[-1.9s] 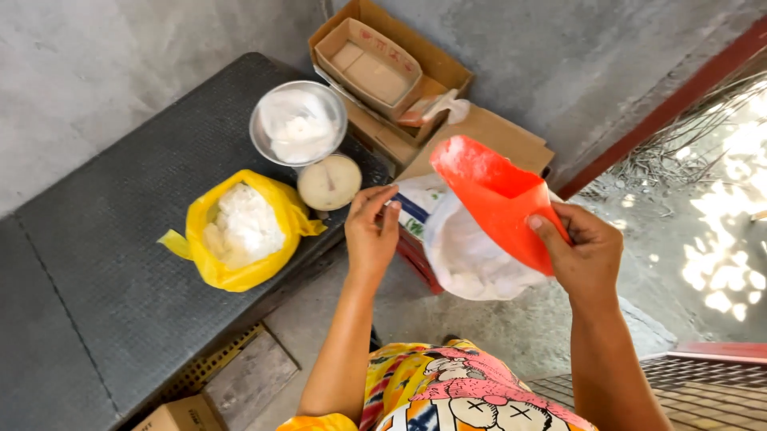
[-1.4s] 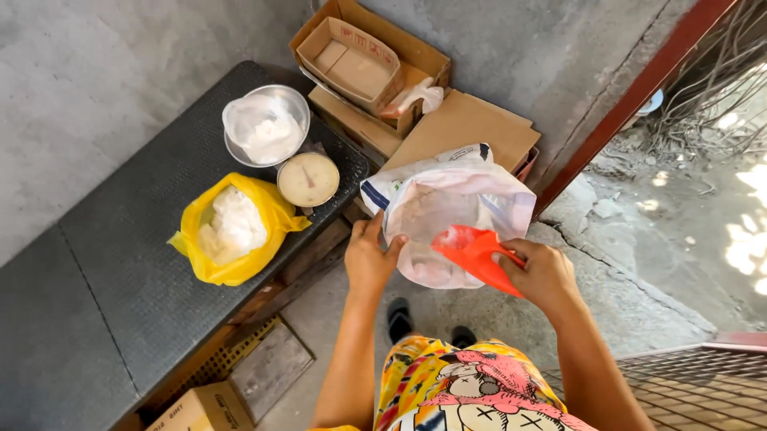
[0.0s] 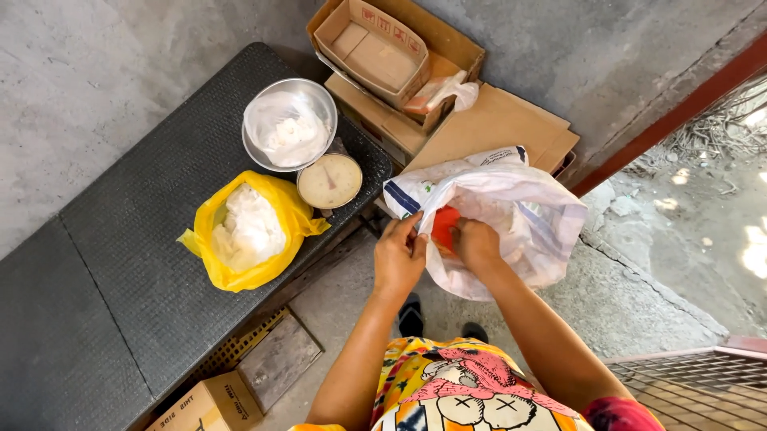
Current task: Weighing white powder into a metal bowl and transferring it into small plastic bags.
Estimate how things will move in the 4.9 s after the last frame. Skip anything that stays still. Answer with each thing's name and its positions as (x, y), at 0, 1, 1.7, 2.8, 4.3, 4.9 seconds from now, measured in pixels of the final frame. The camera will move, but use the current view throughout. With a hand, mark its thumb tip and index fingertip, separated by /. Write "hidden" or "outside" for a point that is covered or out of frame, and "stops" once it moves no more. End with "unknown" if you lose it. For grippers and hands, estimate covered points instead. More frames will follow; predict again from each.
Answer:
red plastic scoop: (446, 227) (514, 266) (321, 166) (258, 108) (546, 286) (481, 270)
white printed powder sack: (491, 220) (485, 221) (471, 235) (471, 235) (479, 221) (476, 223)
small clear plastic bag of powder: (289, 129) (289, 129) (261, 139) (277, 142) (273, 134) (273, 134)
left hand: (423, 237)/(420, 213) (408, 244)/(400, 225) (217, 179)/(197, 153) (253, 162)/(239, 139) (451, 220)/(439, 187) (434, 193)/(430, 172)
right hand: (453, 231)/(459, 232) (549, 287)/(560, 268) (345, 173)/(351, 156) (275, 119)/(270, 113) (572, 312)/(580, 303) (499, 288)/(510, 276)

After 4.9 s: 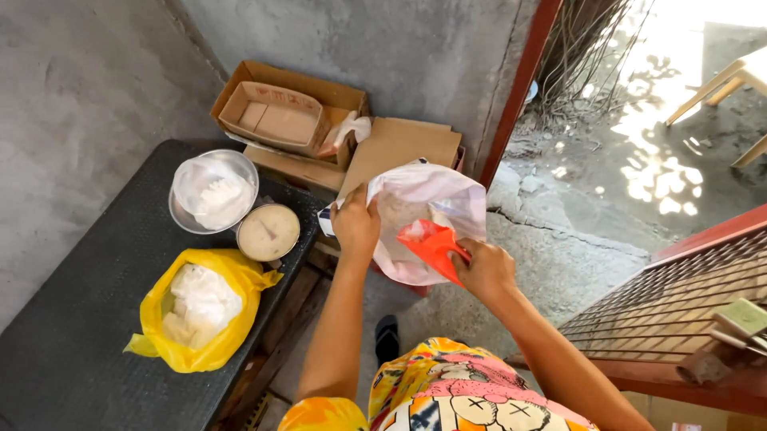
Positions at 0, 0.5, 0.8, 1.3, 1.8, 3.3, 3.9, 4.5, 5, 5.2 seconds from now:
red plastic scoop: (434, 248) (413, 256) (392, 225) (425, 235) (411, 222) (404, 230) (403, 251) (367, 261) (234, 206) (212, 190)
white printed powder sack: (419, 220) (421, 237) (393, 215) (410, 228) (413, 203) (414, 229) (404, 226) stops
left hand: (373, 201)/(363, 185) (428, 196)/(430, 177) (345, 142)/(349, 135) (398, 203)/(375, 160) (357, 150)/(354, 138) (365, 183)/(361, 175) (350, 231)/(334, 216) (296, 276)/(281, 264) (212, 230)/(191, 214) (221, 218)/(198, 197)
right hand: (453, 256)/(458, 244) (421, 256)/(425, 253) (410, 236)/(410, 227) (440, 242)/(445, 238) (425, 229)/(430, 223) (419, 237)/(422, 226) (431, 257)/(431, 241) (399, 260)/(397, 241) (256, 201)/(249, 184) (226, 189)/(222, 176)

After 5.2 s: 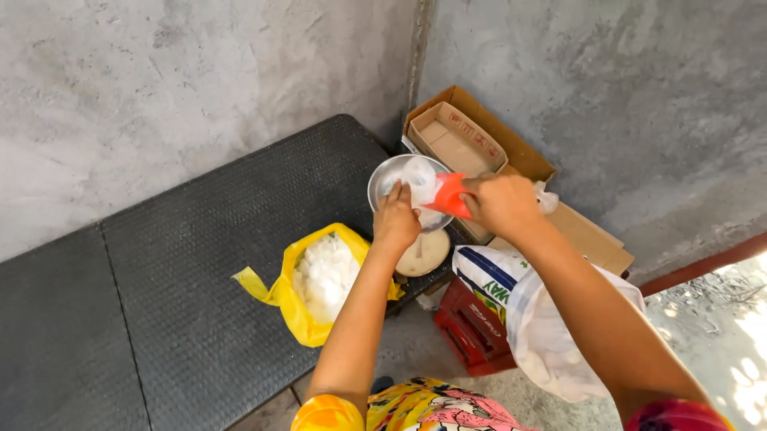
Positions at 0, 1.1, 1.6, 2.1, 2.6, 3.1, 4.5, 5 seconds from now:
red plastic scoop: (449, 194) (484, 221) (614, 342) (594, 368) (568, 329) (544, 305) (607, 354) (587, 337)
white printed powder sack: (551, 317) (551, 317) (542, 314) (551, 302) (547, 308) (549, 307) (558, 303) (554, 312)
left hand: (415, 213)/(407, 184) (436, 256)/(427, 229) (545, 376)/(536, 343) (539, 370)/(525, 333) (537, 360)/(524, 324) (536, 355)/(522, 322) (548, 354)/(531, 319) (503, 323)/(488, 294)
right hand: (466, 201)/(466, 188) (516, 225)/(522, 213) (656, 361)/(654, 343) (615, 384)/(619, 367) (578, 343)/(580, 334) (558, 324)/(559, 322) (637, 379)/(640, 358) (625, 353)/(623, 328)

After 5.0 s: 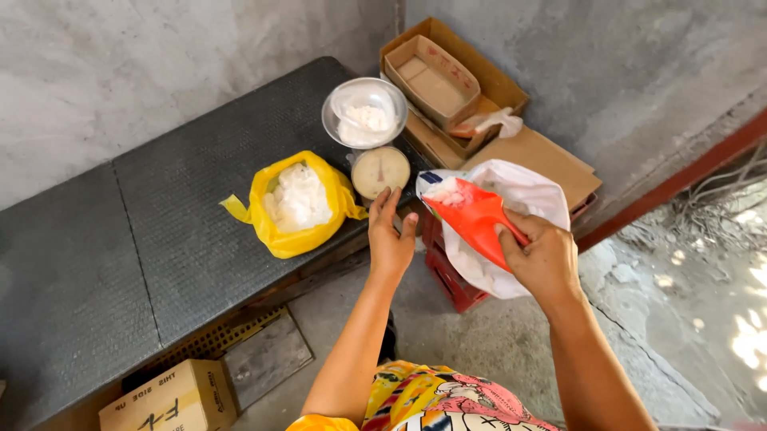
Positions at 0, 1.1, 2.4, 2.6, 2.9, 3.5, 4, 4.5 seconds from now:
red plastic scoop: (472, 218) (373, 76) (508, 221) (487, 238) (484, 240) (499, 237) (500, 233) (498, 221)
left hand: (412, 216)/(397, 188) (344, 131)/(331, 109) (454, 233)/(450, 198) (442, 228)/(450, 194) (440, 222)/(445, 187) (443, 226)/(446, 193) (449, 233)/(451, 197) (444, 228)/(446, 193)
right hand: (501, 229)/(506, 210) (387, 85)/(390, 73) (528, 245)/(531, 228) (506, 237)/(508, 234) (502, 245)/(500, 236) (506, 251)/(509, 234) (507, 246)/(510, 232) (505, 238)/(510, 216)

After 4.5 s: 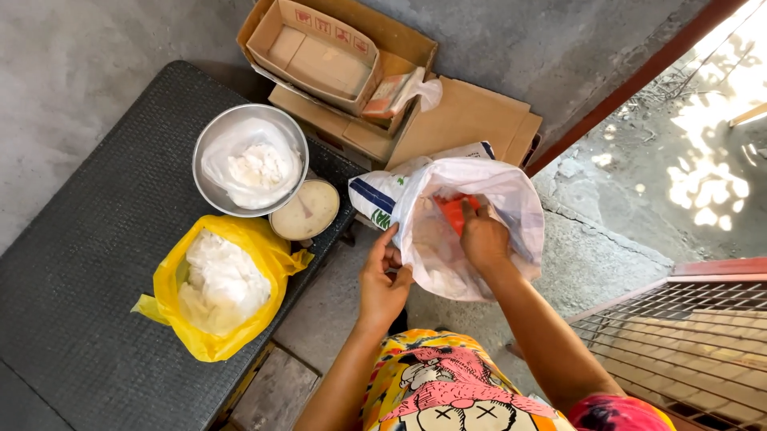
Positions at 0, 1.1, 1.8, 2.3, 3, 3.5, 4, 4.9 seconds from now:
red plastic scoop: (457, 211) (482, 274) (349, 222) (250, 164) (261, 158) (461, 229) (489, 265) (429, 220)
left hand: (409, 268)/(395, 228) (424, 289)/(400, 260) (282, 254)/(248, 228) (251, 185)/(220, 156) (236, 196)/(205, 170) (379, 255)/(364, 230) (426, 268)/(396, 240) (406, 251)/(395, 221)
right hand: (470, 227)/(466, 201) (512, 294)/(521, 278) (382, 229)/(392, 206) (271, 164)/(274, 156) (294, 169)/(294, 149) (499, 239)/(507, 222) (508, 273)/(508, 246) (440, 229)/(439, 215)

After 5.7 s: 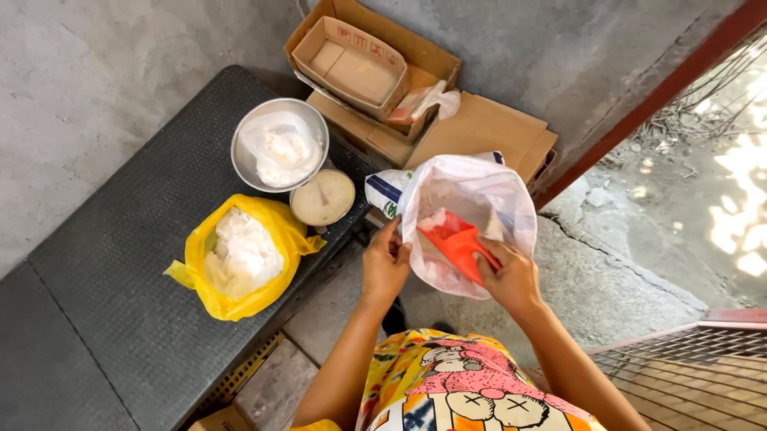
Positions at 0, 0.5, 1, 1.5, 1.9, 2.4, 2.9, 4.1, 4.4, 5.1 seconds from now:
red plastic scoop: (457, 244) (481, 260) (390, 224) (256, 143) (226, 133) (332, 169) (476, 259) (427, 187) (427, 187) hidden
white printed powder sack: (460, 220) (459, 215) (459, 234) (459, 234) (459, 234) (459, 234) (454, 219) (443, 165) (432, 170) (385, 185)
small clear plastic bag of powder: (282, 147) (282, 147) (282, 147) (267, 157) (269, 148) (272, 146) (272, 146) (272, 146) (272, 146) (233, 132)
left hand: (407, 246)/(398, 217) (394, 247)/(384, 222) (335, 231)/(325, 209) (265, 179)/(244, 162) (272, 172)/(255, 154) (306, 204)/(294, 182) (412, 250)/(390, 224) (380, 165)/(372, 145) (357, 180)/(334, 156) (201, 135)/(199, 130)
right hand: (480, 257)/(480, 236) (519, 265)/(514, 240) (441, 215)/(433, 192) (303, 138)/(291, 122) (267, 133)/(266, 130) (390, 171)/(388, 147) (502, 259)/(498, 237) (484, 143)/(484, 110) (366, 174)/(354, 141) (261, 91)/(252, 88)

